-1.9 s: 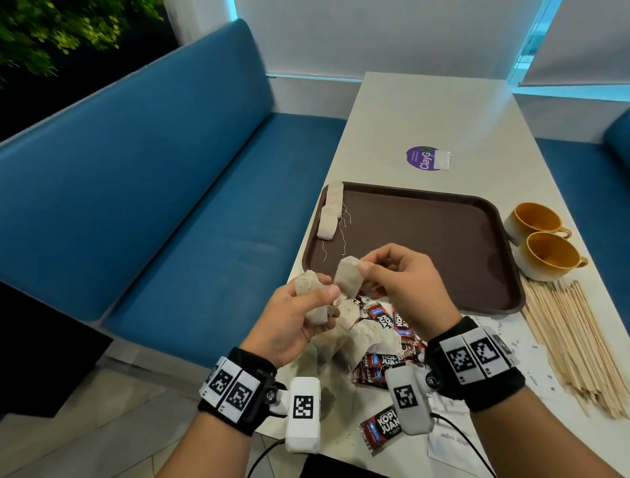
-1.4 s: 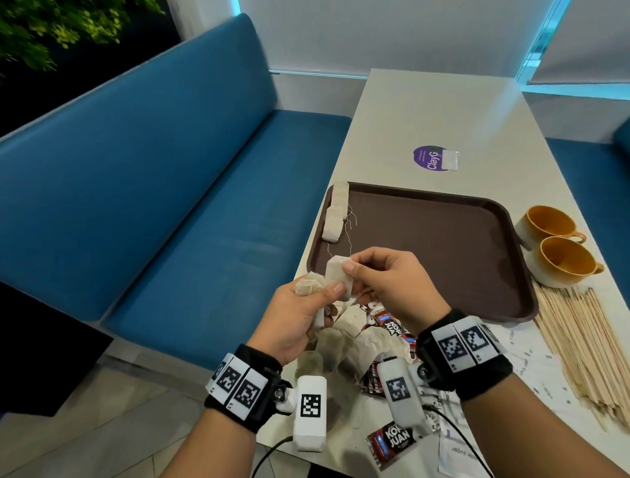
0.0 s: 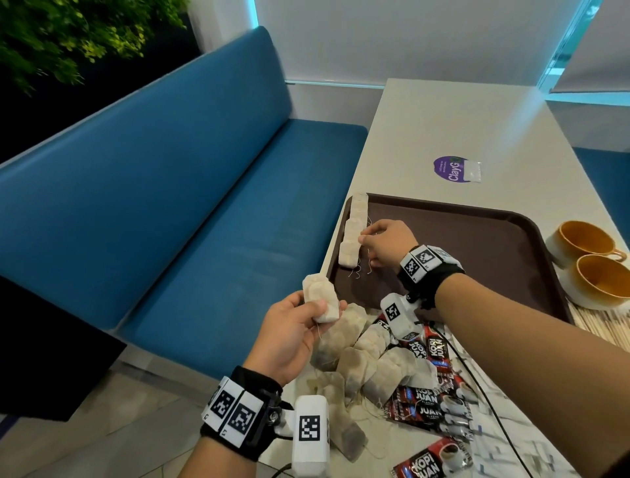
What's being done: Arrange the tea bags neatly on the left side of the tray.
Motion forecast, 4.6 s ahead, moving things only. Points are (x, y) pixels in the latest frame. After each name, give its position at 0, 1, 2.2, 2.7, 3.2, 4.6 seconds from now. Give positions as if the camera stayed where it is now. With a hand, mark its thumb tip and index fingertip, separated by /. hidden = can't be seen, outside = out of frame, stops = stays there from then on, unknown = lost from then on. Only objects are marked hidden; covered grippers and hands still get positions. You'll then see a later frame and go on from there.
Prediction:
small stack of tea bags: (320, 297) (341, 310) (327, 311) (337, 308) (308, 310) (353, 314)
white tea bag: hidden (376, 319) (405, 271) (368, 303) (346, 269) (350, 271)
left hand: (324, 306)/(330, 294) (368, 323)/(364, 311) (355, 311)/(351, 307) (365, 321)/(362, 315) (320, 315)/(327, 308) (366, 340)/(369, 317)
right hand: (361, 239)/(363, 238) (380, 301)/(378, 303) (421, 258)/(420, 259) (372, 287)/(373, 291) (353, 258)/(350, 259) (361, 317)/(367, 314)

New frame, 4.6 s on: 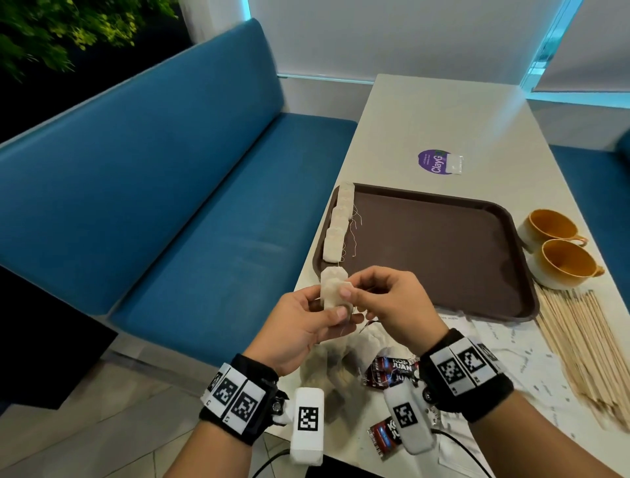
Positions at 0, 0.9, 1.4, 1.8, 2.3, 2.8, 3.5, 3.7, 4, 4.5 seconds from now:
small stack of tea bags: (335, 289) (318, 282) (295, 287) (290, 286) (296, 289) (334, 289) hidden hidden hidden hidden
white tea bag: hidden (346, 289) (333, 261) (329, 256) (330, 254) (330, 255) (330, 255) (330, 255) (330, 255) hidden
white tea bag: hidden hidden hidden hidden hidden hidden (348, 289) (356, 273) (344, 286) (338, 264)
white tea bag: hidden hidden hidden hidden hidden hidden (325, 283) (317, 287) (317, 284) (305, 283)
left hand: (346, 312)/(350, 292) (344, 299)/(341, 283) (308, 300)/(312, 296) (302, 302)/(306, 296) (301, 305)/(312, 295) (338, 305)/(348, 292) (337, 296)/(342, 288) (321, 292)/(330, 297) (322, 290)/(329, 296) (312, 289)/(321, 292)
right hand: (341, 291)/(347, 289) (356, 277)/(355, 280) (340, 250)/(342, 253) (335, 243)/(337, 247) (340, 238)/(344, 238) (335, 277)/(344, 271) (356, 278)/(355, 282) (363, 266)/(363, 271) (352, 275)/(350, 280) (347, 250)/(347, 256)

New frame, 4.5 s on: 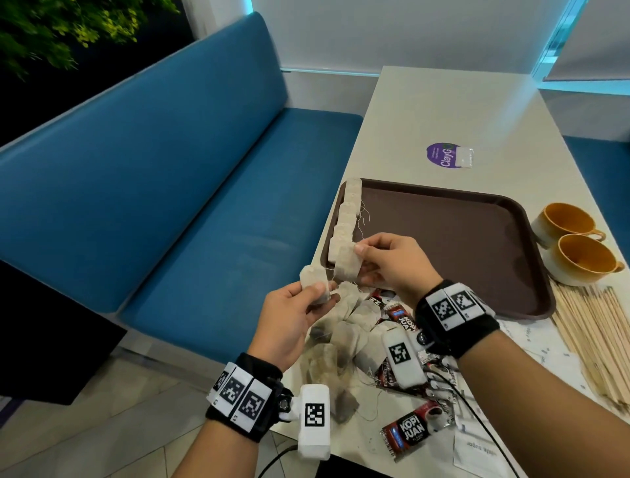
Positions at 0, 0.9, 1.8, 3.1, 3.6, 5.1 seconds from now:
white tea bag: (314, 282) (307, 287) (336, 270) (375, 195) (372, 187) (378, 192)
left hand: (321, 287)/(330, 291) (314, 294)/(321, 299) (334, 288)/(331, 276) (338, 303)/(371, 281) (343, 298)/(351, 297) (340, 282)/(339, 286)
right hand: (357, 247)/(357, 254) (347, 248)/(354, 246) (345, 253)/(345, 255) (379, 184)/(379, 188) (377, 174)/(375, 177) (352, 325)/(371, 305)

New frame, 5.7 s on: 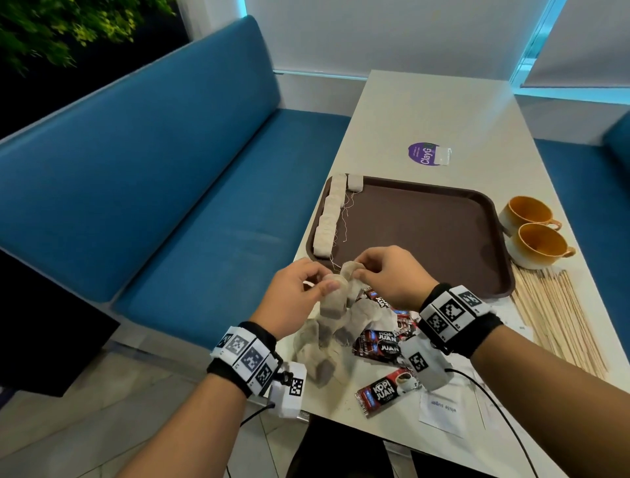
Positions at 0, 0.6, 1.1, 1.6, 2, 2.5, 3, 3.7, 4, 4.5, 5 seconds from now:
white tea bag: (334, 297) (343, 297) (356, 293) hidden hidden hidden hidden hidden hidden hidden hidden
white tea bag: (351, 277) (349, 266) (355, 264) hidden hidden hidden hidden hidden hidden hidden hidden
large bunch of tea bags: hidden hidden hidden (330, 287) (270, 300) (286, 312) (312, 317) (252, 325) (269, 327) (284, 336) (252, 333)
white tea bag: hidden hidden hidden hidden (356, 317) (370, 298) (322, 310) hidden hidden hidden hidden
white tea bag: hidden hidden hidden hidden hidden hidden hidden (319, 357) (323, 339) (291, 331) hidden
left hand: (337, 281)/(333, 285) (346, 270)/(347, 270) (357, 274)/(345, 252) (345, 299)/(348, 288) (286, 303)/(289, 296) (300, 311)/(303, 305) (338, 333)/(337, 314) (256, 335)/(269, 319) (274, 331)/(287, 325) (302, 329)/(312, 329) (274, 332)/(274, 324)
right hand: (355, 271)/(352, 272) (349, 265)/(350, 265) (358, 275)/(360, 269) (352, 272)/(354, 264) (350, 324)/(363, 311) (363, 295)/(371, 296) (315, 313)/(318, 303) (327, 356)/(316, 337) (324, 346)/(331, 337) (295, 339)/(305, 328) (298, 340)/(301, 325)

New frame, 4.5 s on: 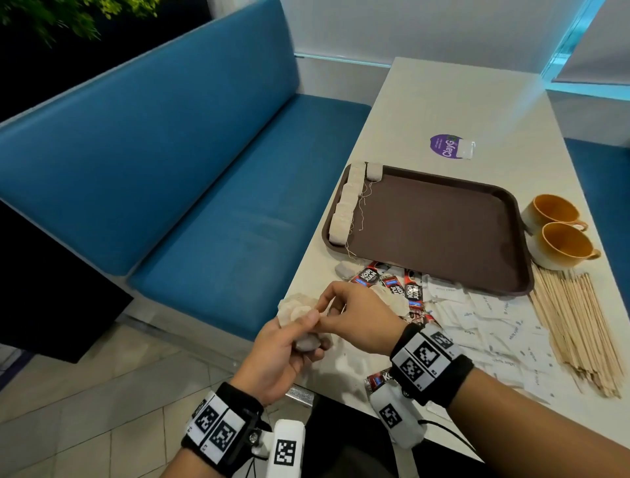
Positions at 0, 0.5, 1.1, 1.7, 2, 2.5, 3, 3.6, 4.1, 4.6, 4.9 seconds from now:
large bunch of tea bags: (298, 318) (266, 313) (281, 309) (274, 313) (266, 314) (298, 275) (337, 216) (341, 213) (338, 222) (337, 226) (337, 228)
white tea bag: hidden hidden hidden (314, 317) (314, 317) (375, 229) (387, 176) (375, 180) (372, 176) stops
left hand: (317, 313)/(326, 313) (289, 314)/(288, 306) (284, 296)/(306, 303) (300, 316)/(297, 306) (288, 315)/(287, 304) (314, 267)/(318, 269) (352, 208)/(353, 215) (356, 207)/(356, 212) (353, 216)/(352, 218) (352, 217)/(351, 223) (344, 233)/(355, 226)
right hand: (309, 322)/(320, 312) (311, 323)/(315, 309) (316, 320)/(324, 316) (314, 293)/(324, 287) (314, 302)/(321, 302) (382, 220)/(384, 226) (391, 171)/(393, 175) (382, 173)/(380, 175) (378, 183)/(375, 180) (372, 191)/(371, 187) (362, 188)/(360, 188)

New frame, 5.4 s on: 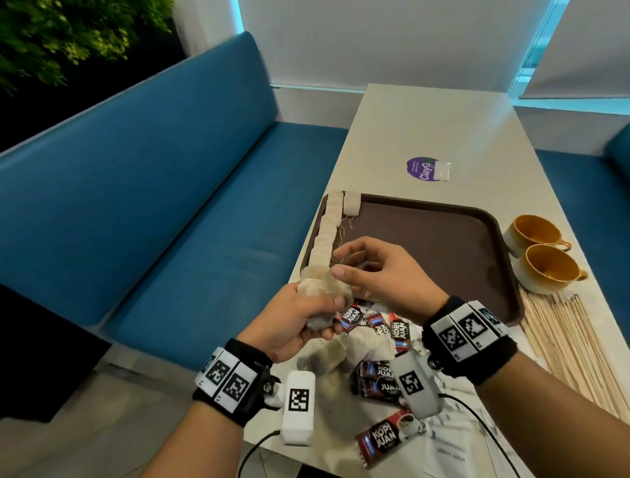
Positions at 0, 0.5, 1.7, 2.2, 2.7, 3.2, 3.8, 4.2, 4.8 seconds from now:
large bunch of tea bags: (323, 294) (312, 297) (309, 279) (313, 281) (310, 279) (313, 273) (319, 292) (321, 291) (300, 284)
white tea bag: hidden (346, 285) (346, 216) (350, 209) stops
white tea bag: hidden hidden hidden hidden hidden (340, 276) (351, 289) (351, 281) (358, 228)
left hand: (344, 302)/(348, 295) (337, 303)/(337, 302) (323, 279)/(325, 276) (326, 280)/(325, 275) (324, 280)/(327, 273) (329, 286)/(339, 270) (338, 285)/(349, 288) (351, 296)/(351, 286) (313, 294)/(320, 285)
right hand: (335, 270)/(337, 260) (351, 261)/(359, 263) (357, 223)/(344, 216) (352, 225)/(347, 206) (354, 230)/(348, 210) (336, 253)/(334, 242) (361, 280)/(377, 269) (365, 282)/(358, 274) (373, 238)/(359, 226)

